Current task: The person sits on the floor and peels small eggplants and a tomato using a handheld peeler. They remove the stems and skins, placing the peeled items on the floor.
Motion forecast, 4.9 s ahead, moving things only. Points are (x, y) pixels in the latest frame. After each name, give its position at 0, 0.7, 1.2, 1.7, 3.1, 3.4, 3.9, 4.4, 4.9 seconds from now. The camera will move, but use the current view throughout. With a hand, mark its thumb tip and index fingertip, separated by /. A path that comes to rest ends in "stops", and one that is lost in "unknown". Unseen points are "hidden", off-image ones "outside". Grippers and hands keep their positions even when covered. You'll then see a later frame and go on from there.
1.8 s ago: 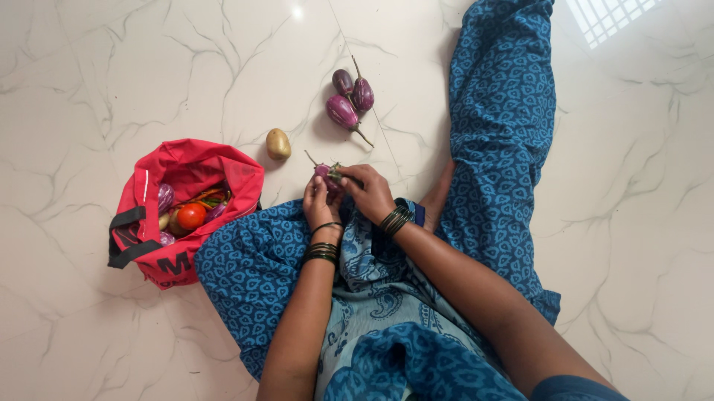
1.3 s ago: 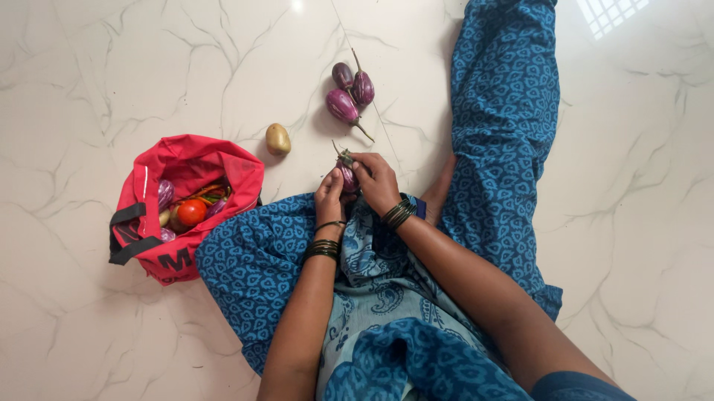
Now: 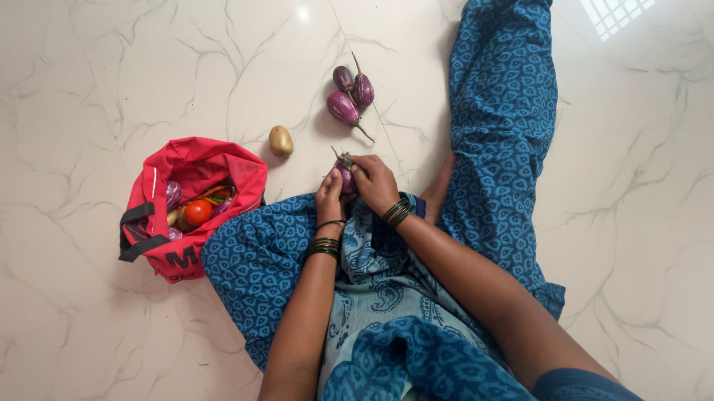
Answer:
small purple eggplant: (345, 176) (341, 176) (329, 173) (330, 167) (328, 166) (347, 175) (321, 166) (323, 163) (344, 166)
dark handheld peeler: (347, 163) (344, 164) (337, 170) (340, 163) (337, 168) (344, 159) (331, 170) (333, 166) (347, 154)
left hand: (333, 173)/(342, 167) (330, 173)/(337, 165) (319, 172)/(326, 164) (322, 172)/(322, 163) (324, 172)/(325, 162) (339, 172)/(346, 164) (318, 170)/(322, 162) (319, 172)/(319, 164) (338, 167)/(339, 157)
right hand: (356, 168)/(351, 158) (355, 170)/(350, 159) (344, 177)/(340, 166) (346, 167)/(345, 158) (346, 174)/(341, 164) (352, 158)/(350, 152) (338, 175)/(336, 166) (340, 171)/(338, 160) (355, 156)/(353, 152)

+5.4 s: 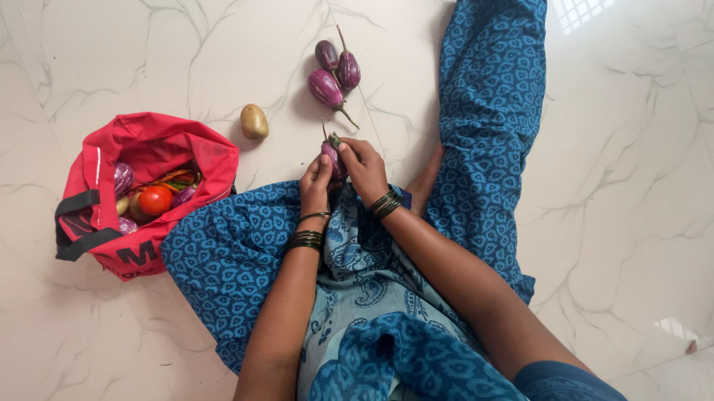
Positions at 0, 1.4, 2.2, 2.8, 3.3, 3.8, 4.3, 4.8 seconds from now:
small purple eggplant: (331, 158) (341, 168) (332, 164) (336, 162) (348, 166) (344, 180) (337, 190) (332, 182)
dark handheld peeler: (336, 143) (343, 152) (334, 154) (340, 152) (355, 152) (363, 170) (355, 190) (360, 182)
left hand: (324, 158)/(331, 152) (333, 164)/(337, 156) (324, 161)/(327, 154) (328, 160)/(333, 154) (340, 167)/(340, 156) (349, 189)/(338, 169) (342, 199)/(328, 176) (347, 195)/(320, 168)
right hand: (341, 146)/(340, 139) (348, 155)/(348, 148) (340, 159)/(338, 149) (346, 156)/(347, 151) (359, 156)/(352, 152) (363, 178)/(360, 168) (361, 205)/(357, 187) (366, 192)/(361, 178)

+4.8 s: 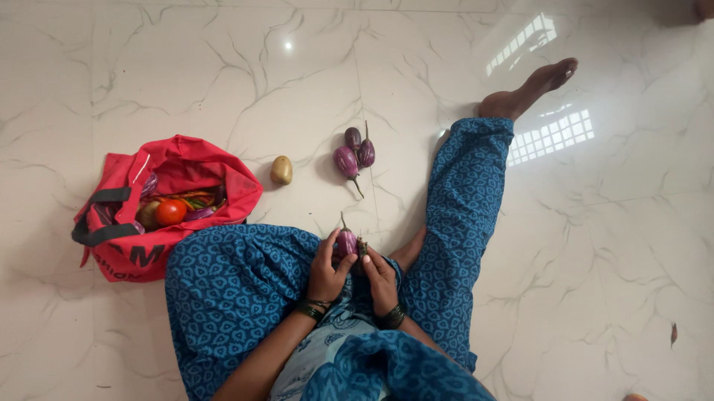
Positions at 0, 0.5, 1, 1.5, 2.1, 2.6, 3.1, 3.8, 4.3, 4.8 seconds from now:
small purple eggplant: (346, 243) (356, 248) (360, 249) (361, 253) (354, 244) (357, 244) (360, 250) (351, 243) (358, 249) (360, 251)
left hand: (356, 257)/(338, 228) (366, 263)/(349, 230) (365, 264)/(353, 233) (368, 268)/(354, 236) (365, 261)/(344, 230) (365, 260)/(346, 229) (366, 266)/(354, 235) (363, 256)/(343, 226) (367, 263)/(351, 233) (370, 269)/(351, 233)
right hand: (366, 259)/(361, 245) (373, 252)/(365, 242) (378, 250)/(368, 242) (378, 247)/(366, 241) (372, 250)/(363, 241) (370, 249)/(362, 241) (374, 246)/(360, 243) (365, 250)/(358, 242) (373, 248)/(364, 239) (373, 247)/(362, 242)

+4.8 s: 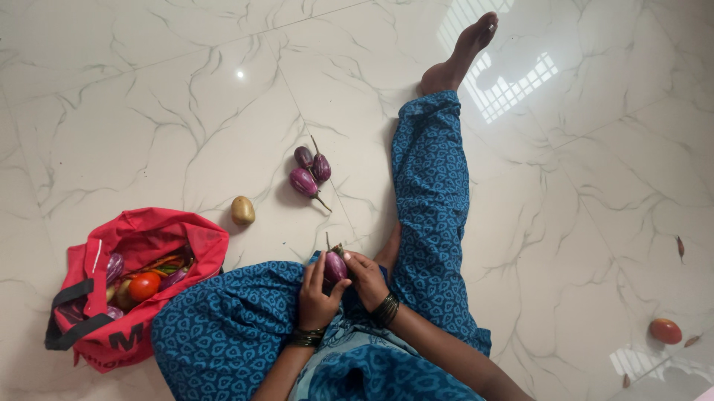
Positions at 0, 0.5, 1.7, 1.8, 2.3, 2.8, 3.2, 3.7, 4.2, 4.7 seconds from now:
small purple eggplant: (335, 266) (314, 259) (332, 267) (327, 264) (331, 266) (323, 263) (311, 259) (320, 263) (324, 259) (330, 265)
left hand: (350, 281)/(321, 251) (329, 271)/(299, 249) (340, 284)/(323, 255) (335, 279)/(317, 252) (339, 282)/(321, 254) (335, 278)/(311, 251) (324, 273)/(299, 250) (332, 275)/(311, 250) (331, 276)/(316, 249) (340, 281)/(324, 251)
right hand: (349, 256)/(337, 254) (335, 261)/(325, 255) (347, 249)/(329, 250) (344, 247)/(328, 246) (345, 250)/(329, 251) (342, 252)/(328, 252) (333, 258)/(322, 253) (338, 251)/(323, 253) (341, 249)/(326, 248) (344, 249)/(328, 248)

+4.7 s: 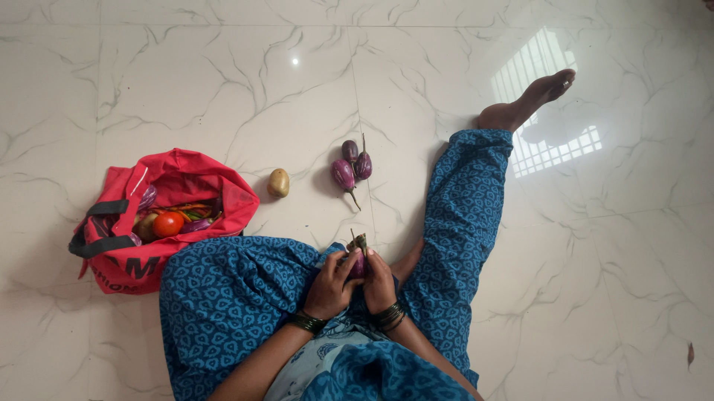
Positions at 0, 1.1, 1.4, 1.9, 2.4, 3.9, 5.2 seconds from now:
small purple eggplant: (356, 263) (352, 257) (349, 263) (357, 265) (350, 256) (337, 249) (356, 266)
left hand: (360, 281)/(355, 248) (356, 276)/(352, 246) (357, 277)/(348, 250) (356, 280)/(357, 255) (356, 273)/(343, 249) (346, 262)/(333, 238) (360, 279)/(355, 255)

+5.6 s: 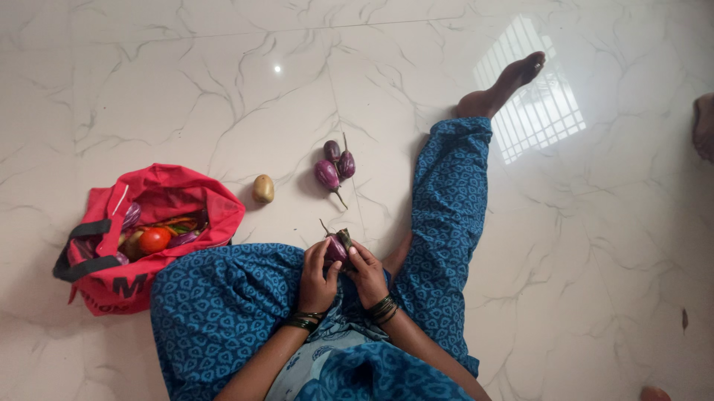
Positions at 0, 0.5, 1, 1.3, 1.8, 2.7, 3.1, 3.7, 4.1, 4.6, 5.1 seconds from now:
small purple eggplant: (336, 248) (341, 256) (338, 250) (343, 252) (325, 239) (330, 242) (329, 242) (329, 243) (339, 254) (321, 238) (338, 202)
left hand: (340, 263)/(327, 239) (351, 270)/(338, 238) (345, 266)/(334, 235) (346, 268)/(336, 236) (332, 256)/(317, 227) (340, 258)/(322, 229) (338, 257)/(321, 229) (334, 260)/(319, 232) (340, 269)/(327, 239) (329, 250)/(312, 226) (346, 211)/(330, 180)

